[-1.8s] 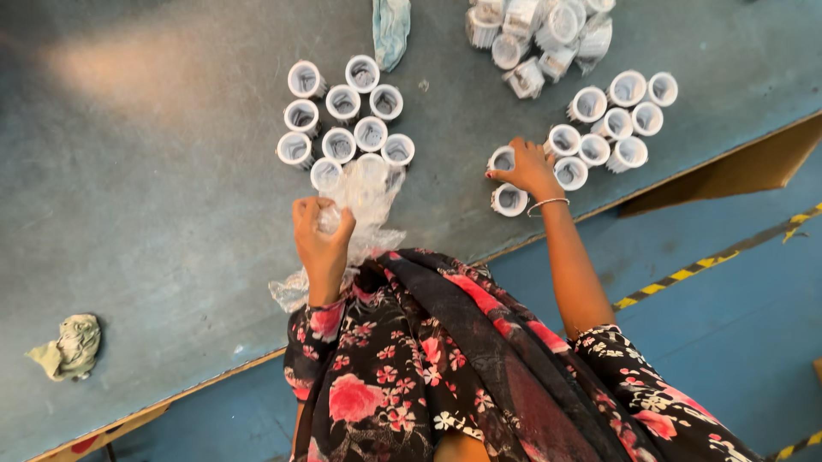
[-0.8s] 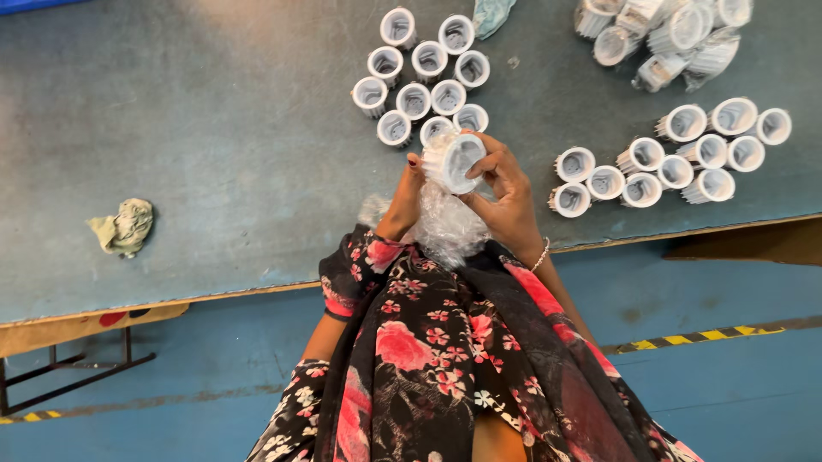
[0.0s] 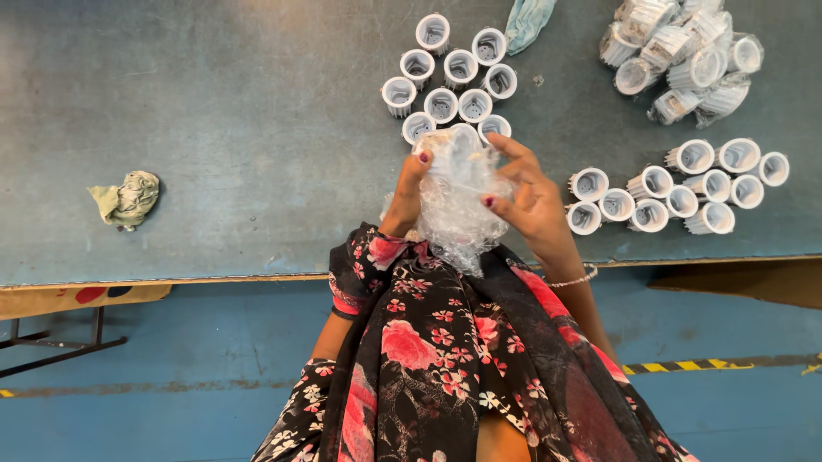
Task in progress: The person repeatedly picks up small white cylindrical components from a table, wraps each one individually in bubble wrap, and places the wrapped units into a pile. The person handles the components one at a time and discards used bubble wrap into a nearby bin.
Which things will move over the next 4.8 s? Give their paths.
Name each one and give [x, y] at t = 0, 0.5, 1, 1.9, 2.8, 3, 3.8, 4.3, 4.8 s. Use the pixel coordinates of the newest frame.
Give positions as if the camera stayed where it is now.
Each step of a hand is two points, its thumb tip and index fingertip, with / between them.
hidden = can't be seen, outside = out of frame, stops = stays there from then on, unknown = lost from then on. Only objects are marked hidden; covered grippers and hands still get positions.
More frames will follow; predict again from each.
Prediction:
white ribbed cylindrical component: [452, 157] [440, 152] [440, 149] [466, 178] [495, 165] [485, 166] [478, 174] [530, 196] [791, 216]
bunch of clear plastic wrap: [455, 221] [455, 221] [455, 221] [455, 221] [455, 221] [455, 221] [455, 221] [455, 221] [523, 209]
left hand: [426, 156]/[455, 141] [431, 163]/[440, 141] [433, 159]/[440, 139] [440, 167]/[473, 155] [476, 190]/[468, 128] [474, 193]/[465, 139] [469, 200]/[464, 151] [483, 210]/[498, 174] [516, 178]/[519, 173]
right hand: [490, 203]/[500, 185] [510, 178]/[513, 177] [500, 188]/[479, 167] [490, 181]/[494, 162] [514, 156]/[507, 170] [516, 153]/[499, 169] [493, 181]/[494, 178] [543, 194]/[549, 191] [800, 214]/[803, 223]

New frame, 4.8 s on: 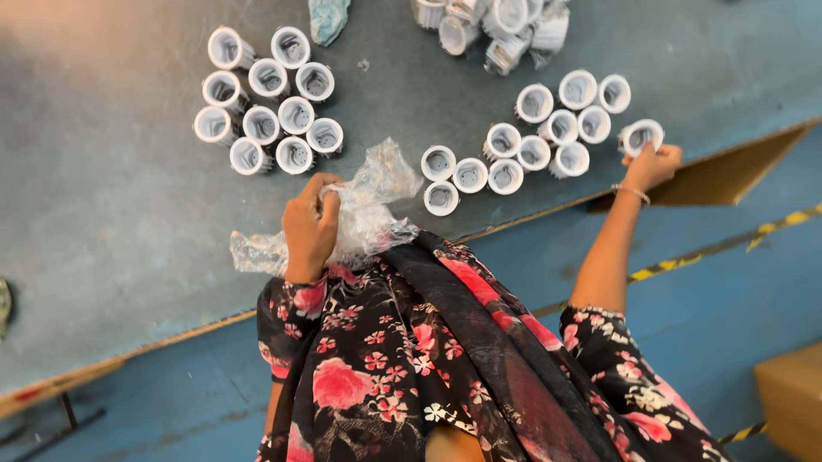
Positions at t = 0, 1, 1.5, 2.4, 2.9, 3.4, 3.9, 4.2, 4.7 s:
white ribbed cylindrical component: [640, 137] [620, 126] stops
white ribbed cylindrical component: hidden outside [428, 10] [271, 209] [251, 209] [249, 195] [261, 191] [279, 203] [287, 203]
bunch of clear plastic wrap: [360, 216] [352, 210] [362, 204] [248, 268] stops
left hand: [331, 192]/[338, 184] [336, 195]/[323, 201] [350, 189]/[334, 181] [287, 232]/[273, 183] [264, 232]/[249, 187] [267, 223]/[249, 174] [278, 220]/[257, 176] [290, 228]/[275, 188] [291, 228]/[283, 186]
right hand: [654, 130]/[658, 138] outside [423, 8]/outside [277, 228]/[270, 205] [264, 218]/[270, 213] [277, 190]/[276, 186] [297, 220]/[284, 227] [326, 224]/[322, 227] [310, 224]/[308, 212]

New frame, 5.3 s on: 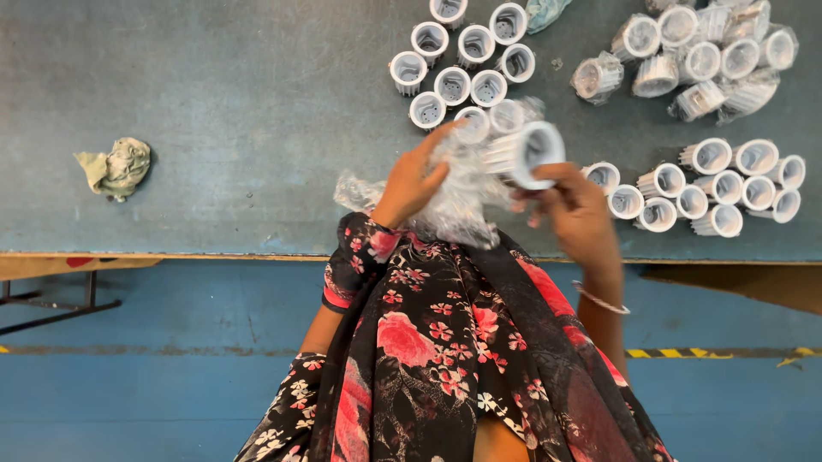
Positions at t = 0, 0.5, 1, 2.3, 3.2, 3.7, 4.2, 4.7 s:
white ribbed cylindrical component: [527, 155] [484, 174] [482, 178] [479, 186] [480, 197] [474, 187] stops
left hand: [443, 167]/[453, 122] [470, 199]/[479, 138] [478, 206]/[478, 147] [472, 218]/[486, 163] [467, 231]/[493, 179] [466, 223]/[482, 164] [467, 217]/[481, 161] [470, 215]/[482, 157]
right hand: [541, 185]/[531, 175] [496, 207]/[486, 192] [487, 211]/[480, 194] [499, 201]/[505, 180] [468, 243]/[473, 240] [586, 169]/[569, 198] [505, 199]/[498, 165] [471, 214]/[481, 162]

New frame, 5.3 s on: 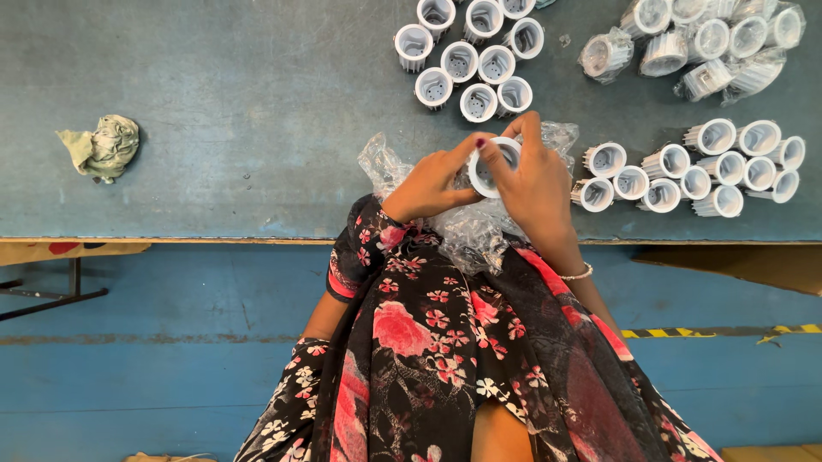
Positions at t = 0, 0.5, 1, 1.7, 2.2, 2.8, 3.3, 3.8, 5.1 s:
white ribbed cylindrical component: [497, 167] [565, 153] [638, 136] stops
bunch of clear plastic wrap: [473, 226] [516, 183] [524, 157] [544, 148] [514, 132] [490, 123] [487, 120] [553, 109] [493, 148]
left hand: [489, 193]/[495, 140] [491, 184]/[495, 141] [479, 151]/[472, 113] [510, 111]/[505, 104] [489, 81]/[476, 62] [447, 75]/[445, 58] [448, 73]/[449, 70] [471, 143]/[485, 119] [463, 124]/[479, 104]
right hand: [480, 139]/[510, 137] [586, 144]/[580, 139] [644, 125]/[653, 122] [529, 178]/[525, 93] [508, 126]/[528, 80] [486, 150]/[497, 81] [478, 130]/[487, 93] [567, 106]/[554, 88] [485, 165]/[490, 115]

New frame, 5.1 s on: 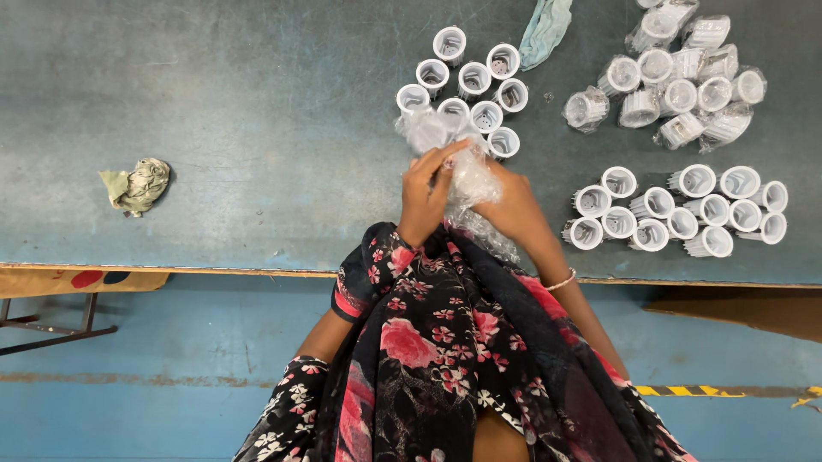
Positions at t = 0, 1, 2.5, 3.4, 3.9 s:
bunch of clear plastic wrap: [467, 177] [480, 158] [479, 191] [473, 198] [473, 189]
left hand: [450, 163]/[464, 146] [472, 192]/[468, 162] [470, 183]/[473, 177] [463, 181]/[474, 161] [491, 201]/[478, 188]
right hand: [474, 202]/[478, 158] [485, 169]/[495, 140] [469, 208]/[473, 194] [460, 191]/[495, 141] [470, 174]/[475, 164]

